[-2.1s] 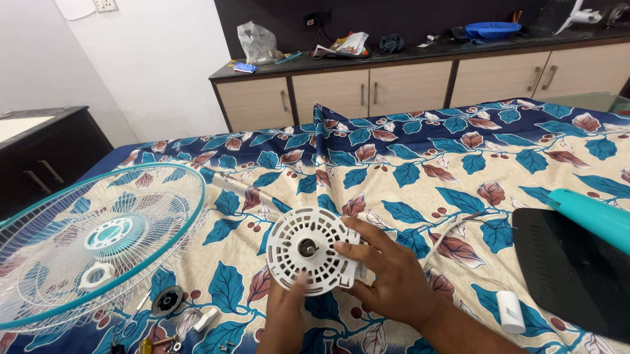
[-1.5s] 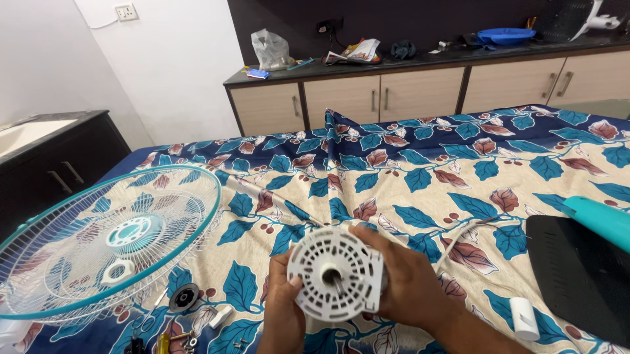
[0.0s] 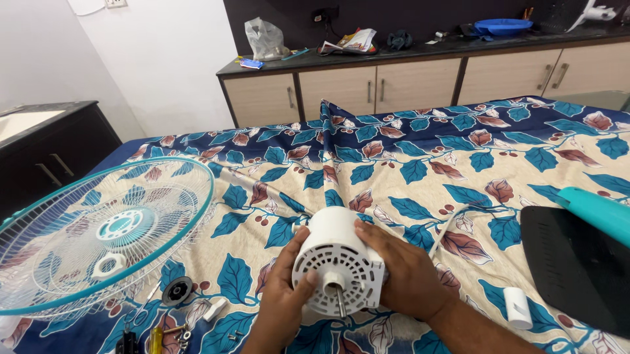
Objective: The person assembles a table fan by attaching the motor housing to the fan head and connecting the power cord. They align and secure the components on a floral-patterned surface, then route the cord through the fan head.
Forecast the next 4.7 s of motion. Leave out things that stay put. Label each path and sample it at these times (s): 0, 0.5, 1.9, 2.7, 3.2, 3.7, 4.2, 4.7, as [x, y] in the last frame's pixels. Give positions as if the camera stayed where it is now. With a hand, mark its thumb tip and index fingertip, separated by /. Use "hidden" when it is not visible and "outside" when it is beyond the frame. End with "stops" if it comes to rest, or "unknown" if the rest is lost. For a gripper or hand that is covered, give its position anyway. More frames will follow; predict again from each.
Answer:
white fan motor housing: [337, 261] [340, 252] [334, 246] [332, 243] [342, 260] stops
left hand: [316, 271]/[306, 233] [327, 286]/[304, 234] [309, 267]/[300, 239] [310, 268]/[297, 245] [313, 348]/[294, 305] [311, 353]/[301, 319] [309, 353]/[302, 318] outside
right hand: [356, 278]/[362, 230] [354, 280]/[363, 217] [359, 298]/[366, 223] [358, 286]/[361, 228] [384, 338]/[401, 283] [384, 344]/[394, 301] [386, 346]/[397, 302] outside/[374, 346]

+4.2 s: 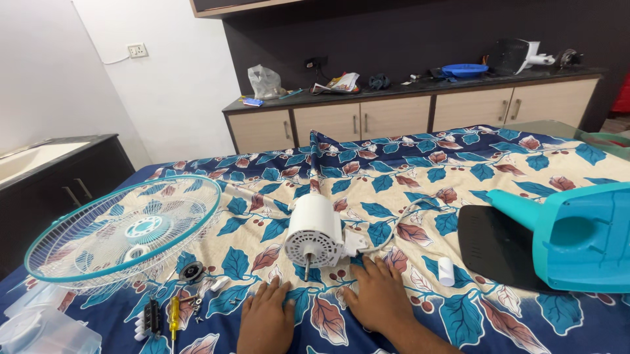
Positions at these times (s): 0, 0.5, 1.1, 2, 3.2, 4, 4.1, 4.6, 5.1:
white fan motor housing: [314, 231] [314, 231] [314, 231] [314, 231] [310, 216] [307, 215] [306, 214] [308, 213] [296, 215]
left hand: [291, 302]/[286, 280] [248, 302]/[246, 295] [149, 340]/[125, 329] [157, 335]/[130, 326] [298, 233]/[293, 217] [297, 247]/[290, 220] [296, 246]/[292, 222] [300, 250]/[296, 238] [292, 246]/[279, 243]
right hand: [344, 290]/[355, 264] [330, 303]/[332, 282] [237, 341]/[252, 313] [321, 301]/[323, 282] [312, 240]/[312, 202] [317, 246]/[321, 199] [317, 244]/[321, 200] [321, 256]/[337, 193] [311, 259]/[318, 206]

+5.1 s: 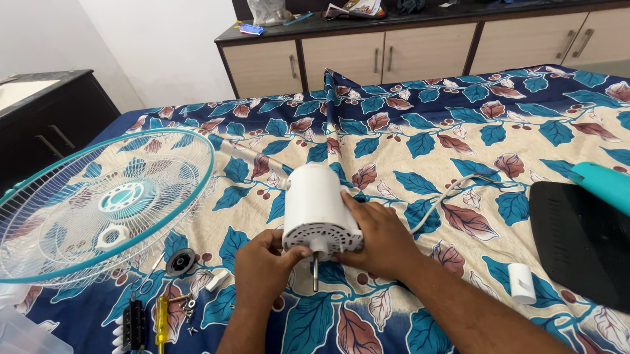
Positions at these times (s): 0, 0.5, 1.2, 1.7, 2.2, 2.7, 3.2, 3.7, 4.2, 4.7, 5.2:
white fan motor housing: [317, 209] [315, 217] [327, 238] stops
white power cord: [438, 201] [438, 201] [438, 201] [479, 246] [436, 254] [429, 262] [385, 290] [392, 276] [393, 291] [421, 329] [426, 349]
left hand: [311, 249]/[292, 239] [284, 239]/[273, 228] [330, 312]/[319, 305] [360, 325]/[353, 320] [359, 324]/[352, 316] [371, 332]/[363, 319] outside/[378, 291] [366, 322]/[364, 311] [372, 333]/[379, 310] outside/[418, 349] outside
right hand: [336, 264]/[345, 191] [346, 275]/[363, 202] [408, 274]/[403, 235] [399, 301]/[393, 265] [475, 278]/[466, 229] [456, 278]/[446, 268] [409, 337]/[400, 331] [450, 282]/[441, 271] [436, 297]/[433, 306] outside/[446, 344] outside

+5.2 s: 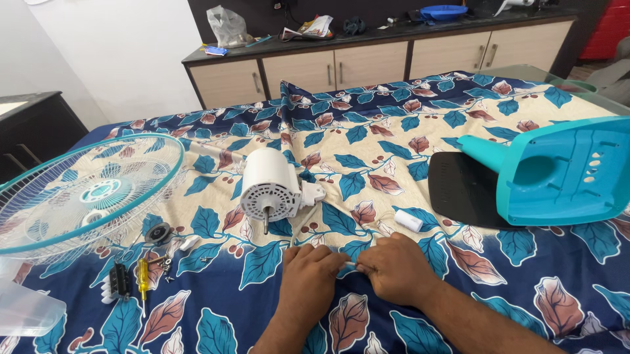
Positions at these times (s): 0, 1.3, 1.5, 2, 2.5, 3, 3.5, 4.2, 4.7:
white fan motor housing: [270, 185] [270, 185] [270, 185] [270, 185] [270, 185] [270, 185] [270, 185] [270, 185] [264, 174]
white power cord: [350, 264] [373, 242] [373, 237] [361, 224] [366, 241] [386, 242] [387, 245] [325, 216] [325, 216]
left hand: [337, 266]/[347, 261] [330, 256]/[328, 242] [325, 236]/[326, 223] [314, 208]/[321, 209] [320, 203]/[325, 201] [318, 201]/[323, 200] [321, 211]/[328, 215] [275, 219]/[226, 206] [266, 208]/[261, 199]
right hand: [360, 270]/[364, 271] [430, 271]/[447, 267] [396, 254]/[405, 234] [385, 243]/[383, 256] [398, 260]/[396, 277] [431, 266]/[423, 283] [440, 286]/[425, 270] [333, 246]/[336, 218] [283, 214]/[295, 165]

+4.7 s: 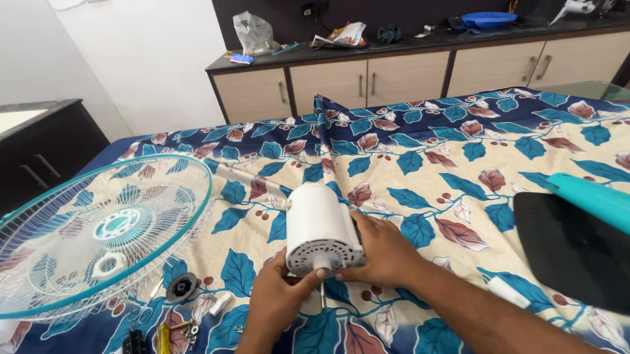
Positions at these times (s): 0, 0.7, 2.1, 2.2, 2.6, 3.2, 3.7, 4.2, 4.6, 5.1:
white fan motor housing: [321, 230] [276, 214] [271, 232] stops
white power cord: [438, 330] [438, 330] [438, 330] [438, 330] outside [403, 267] [392, 261] [399, 279] [421, 316] [421, 345]
teal fan base stand: [597, 202] [597, 202] [597, 202] [597, 202] [597, 202] [597, 202] outside outside [609, 211] [559, 229]
left hand: [321, 273]/[311, 257] [279, 250]/[251, 226] [335, 277]/[325, 257] [375, 302]/[368, 276] [448, 350]/[450, 328] [368, 283]/[364, 275] [359, 277]/[356, 275] [356, 283]/[353, 284] [366, 306]/[361, 302] [399, 330]/[378, 321]
right hand: [341, 280]/[352, 211] [301, 258]/[308, 197] [442, 287]/[450, 291] [455, 282]/[456, 282] [464, 287]/[470, 289] [506, 196]/[513, 199] [577, 198]/[589, 175] [536, 226]/[517, 199] [514, 265]/[490, 234] [473, 301]/[462, 271]

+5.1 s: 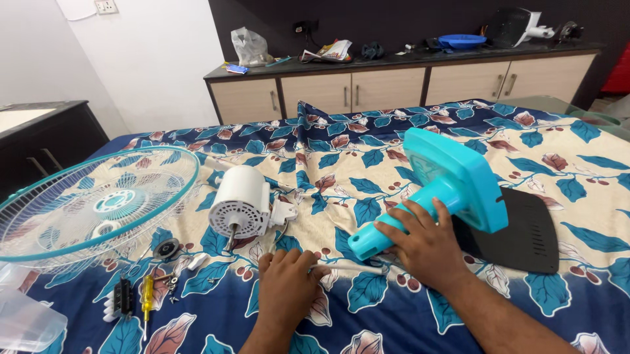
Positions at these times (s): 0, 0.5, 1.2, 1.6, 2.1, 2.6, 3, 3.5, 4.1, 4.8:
white power cord: [330, 263] [328, 247] [331, 251] [324, 257] [322, 265] [340, 260] [339, 262] [338, 266] [338, 259] [340, 257]
teal fan base stand: [445, 191] [449, 188] [447, 192] [440, 196] [436, 203] [438, 202] [437, 204] [435, 204] [450, 192] [448, 191]
left hand: [328, 267]/[315, 263] [308, 256]/[299, 256] [321, 258]/[315, 259] [325, 265]/[323, 251] [329, 259]/[320, 265] [334, 265]/[329, 262] [333, 264]/[325, 263] [339, 270]/[328, 268] [329, 264]/[326, 259] [329, 262]/[329, 257]
right hand: [387, 249]/[377, 223] [381, 242]/[378, 214] [378, 242]/[374, 215] [369, 251]/[365, 223] [363, 256]/[361, 228] [366, 255]/[362, 227] [363, 258]/[360, 231] [363, 258]/[359, 233] [388, 245]/[374, 220] [355, 249]/[360, 269]

